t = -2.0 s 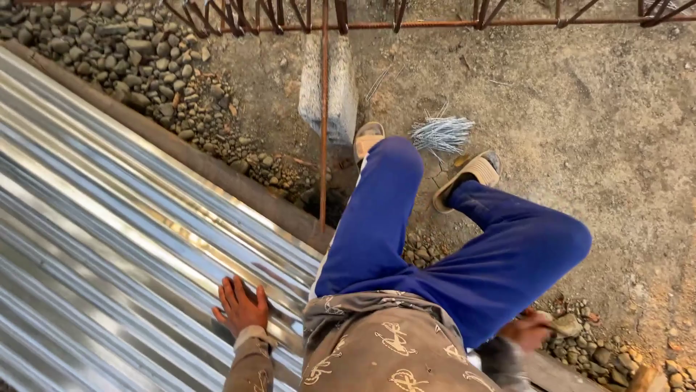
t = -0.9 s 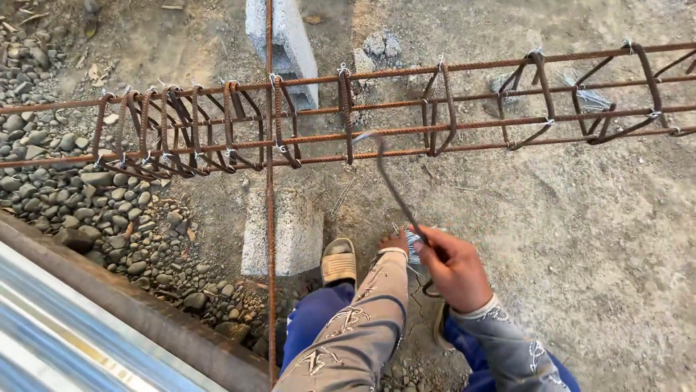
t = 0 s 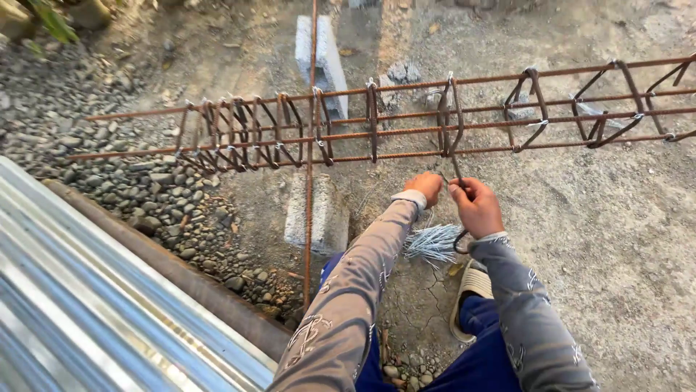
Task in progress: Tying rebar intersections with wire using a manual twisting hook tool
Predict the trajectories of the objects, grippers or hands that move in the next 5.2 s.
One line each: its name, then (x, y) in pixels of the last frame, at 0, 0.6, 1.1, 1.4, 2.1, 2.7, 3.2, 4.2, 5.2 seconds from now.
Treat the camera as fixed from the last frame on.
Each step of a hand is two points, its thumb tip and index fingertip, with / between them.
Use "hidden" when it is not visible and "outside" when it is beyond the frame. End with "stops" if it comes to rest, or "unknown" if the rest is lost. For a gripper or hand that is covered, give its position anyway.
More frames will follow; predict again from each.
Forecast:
metal twisting hook with loop handle: (460, 183) (459, 170) (462, 169) (460, 174) (441, 178) (433, 180) (426, 184) (438, 180) (448, 177)
piece of silver tie wire: (445, 181) (444, 166) (447, 166) (444, 178) (426, 173) (420, 175) (414, 171) (421, 164) (435, 166)
left hand: (430, 194)/(436, 194) (447, 168)/(452, 156) (448, 159)/(454, 146) (445, 155)/(450, 151) (422, 142)/(429, 142) (414, 134)/(417, 138) (399, 128)/(405, 131) (406, 128)/(419, 139) (430, 140)/(434, 147)
right hand: (453, 190)/(450, 184) (448, 179)/(448, 178) (457, 174)/(455, 185) (451, 176)/(451, 185) (426, 197)/(432, 179) (421, 199)/(427, 175) (419, 204)/(422, 187) (431, 196)/(430, 181) (441, 183)/(437, 175)

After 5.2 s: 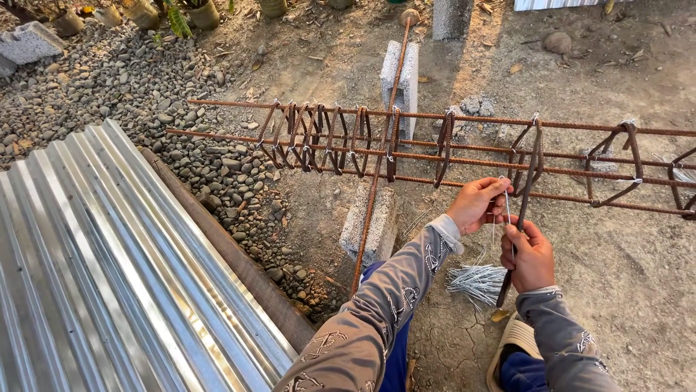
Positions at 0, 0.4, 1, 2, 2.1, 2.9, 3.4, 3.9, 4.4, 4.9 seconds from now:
metal twisting hook with loop handle: (521, 221) (527, 216) (560, 218) (590, 219) (590, 219) (610, 221) (598, 219) (576, 222) (610, 219) (598, 230)
piece of silver tie wire: (507, 207) (512, 207) (533, 222) (549, 229) (551, 229) (551, 236) (548, 231) (541, 233) (554, 239) (557, 224)
left hand: (506, 179)/(509, 187) (514, 182)/(517, 191) (528, 237)/(533, 208) (533, 235)/(528, 235) (536, 238)/(532, 238) (518, 253)/(514, 247) (528, 248)/(518, 241) (524, 253)/(518, 243) (531, 251)/(544, 250) (533, 236)/(529, 232)
right hand: (511, 226)/(508, 217) (514, 224)/(513, 216) (540, 218)/(545, 224) (568, 219)/(576, 217) (568, 219)/(576, 216) (592, 219)/(595, 214) (574, 223)/(582, 216) (557, 228)/(563, 219) (580, 229)/(589, 216) (577, 219)/(582, 220)

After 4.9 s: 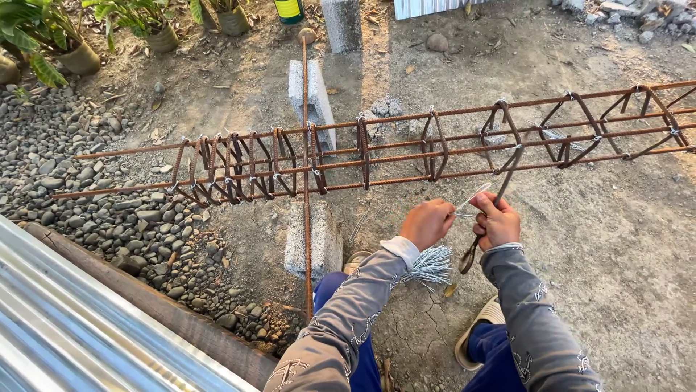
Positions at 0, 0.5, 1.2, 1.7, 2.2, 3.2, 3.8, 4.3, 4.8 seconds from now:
metal twisting hook with loop handle: (498, 198) (502, 199) (514, 188) (521, 189) (527, 189) (496, 205) (505, 199) (519, 199) (521, 200)
piece of silver tie wire: (468, 201) (468, 210) (480, 211) (479, 209) (481, 208) (459, 212) (459, 206) (470, 210) (470, 202)
left hand: (452, 217)/(449, 214) (453, 228)/(454, 223) (462, 241)/(466, 232) (460, 230)/(459, 223) (459, 228)/(461, 224) (435, 210)/(429, 223) (435, 212)/(434, 222) (450, 222)/(448, 234) (445, 211)/(442, 224)
right hand: (481, 194)/(484, 193) (484, 196)/(487, 193) (500, 191)/(498, 186) (508, 186)/(505, 183) (510, 186)/(513, 183) (485, 213)/(497, 206) (479, 204)/(508, 203) (486, 201)/(515, 204) (492, 191)/(509, 192)

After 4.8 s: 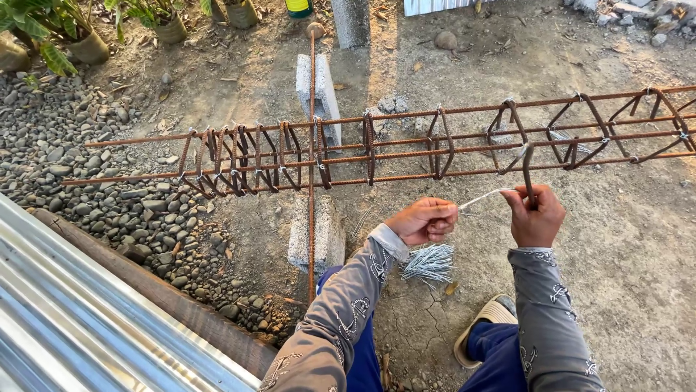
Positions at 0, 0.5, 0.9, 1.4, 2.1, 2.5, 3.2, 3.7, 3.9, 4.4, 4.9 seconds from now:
metal twisting hook with loop handle: (531, 198) (533, 197) (528, 201) (534, 198) (525, 197) (517, 201) (508, 198) (438, 224) (426, 213) (409, 199) (395, 198)
piece of silver tie wire: (478, 198) (483, 196) (478, 198) (481, 191) (482, 190) (481, 191) (462, 180) (441, 162) (404, 146) (352, 141) (343, 144)
left hand: (453, 207)/(450, 219) (459, 206)/(459, 219) (461, 209)/(459, 221) (463, 204)/(463, 215) (468, 205)/(468, 216) (472, 207)/(472, 219) (459, 190)/(461, 203) (440, 176)/(443, 184) (406, 155)/(411, 163) (356, 149)/(361, 153) (337, 151)/(347, 156)
right hand: (501, 188)/(518, 189) (503, 185)/(518, 198) (494, 188)/(520, 205) (498, 181)/(517, 201) (497, 181)/(511, 203) (494, 186)/(500, 211) (499, 188)/(491, 195) (434, 223)/(423, 225) (437, 222)/(425, 207) (426, 236)/(420, 198) (398, 223)/(400, 197)

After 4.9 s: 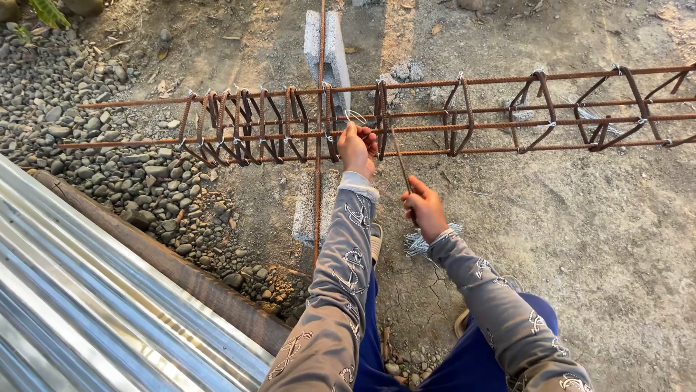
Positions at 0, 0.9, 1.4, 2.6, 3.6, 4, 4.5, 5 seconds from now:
metal twisting hook with loop handle: (406, 177) (436, 202) (429, 195) (427, 195) (420, 193) (421, 193) (411, 200) (420, 195)
piece of silver tie wire: (353, 117) (368, 117) (363, 117) (376, 133) (376, 132) (376, 136) (377, 139) (387, 133)
left hand: (346, 123)/(357, 130) (362, 123)/(372, 134) (359, 129)/(368, 138) (372, 131)/(374, 138) (371, 131)/(376, 139) (376, 140)/(380, 150) (380, 145)/(387, 148) (395, 138)/(400, 140)
right hand: (406, 204)/(410, 177) (455, 223)/(446, 204) (445, 219)/(436, 196) (445, 227)/(434, 200) (447, 227)/(431, 202) (449, 229)/(430, 200) (433, 244)/(418, 205) (443, 238)/(428, 199)

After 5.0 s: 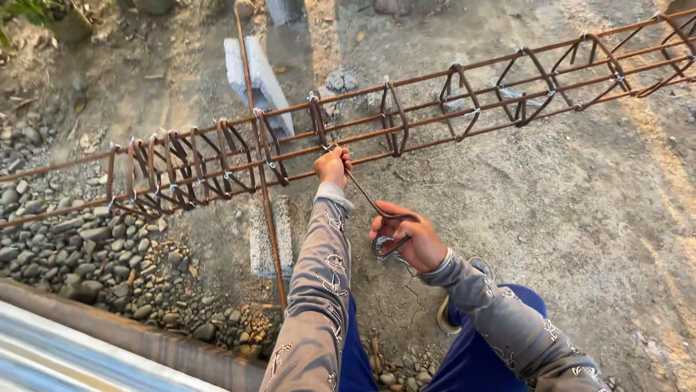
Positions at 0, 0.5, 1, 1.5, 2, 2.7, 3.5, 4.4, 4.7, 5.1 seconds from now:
metal twisting hook with loop handle: (370, 200) (359, 212) (368, 211) (373, 199) (369, 182) (381, 186) (368, 187) (373, 188) (371, 194) (362, 205)
left hand: (338, 150)/(344, 150) (325, 148)/(340, 158) (323, 148)/(333, 153) (331, 141)/(335, 145) (337, 146)/(334, 148) (335, 144)/(339, 147) (332, 149)/(334, 150) (336, 146)/(339, 141) (334, 149)/(341, 143) (347, 140)/(323, 153)
right hand: (400, 237)/(378, 202) (377, 254)/(365, 220) (409, 202)/(396, 202) (411, 222)/(400, 216) (406, 204)/(386, 212) (438, 206)/(378, 208) (400, 210)/(394, 192) (388, 233)/(380, 196) (396, 237)/(373, 214) (396, 248)/(371, 226)

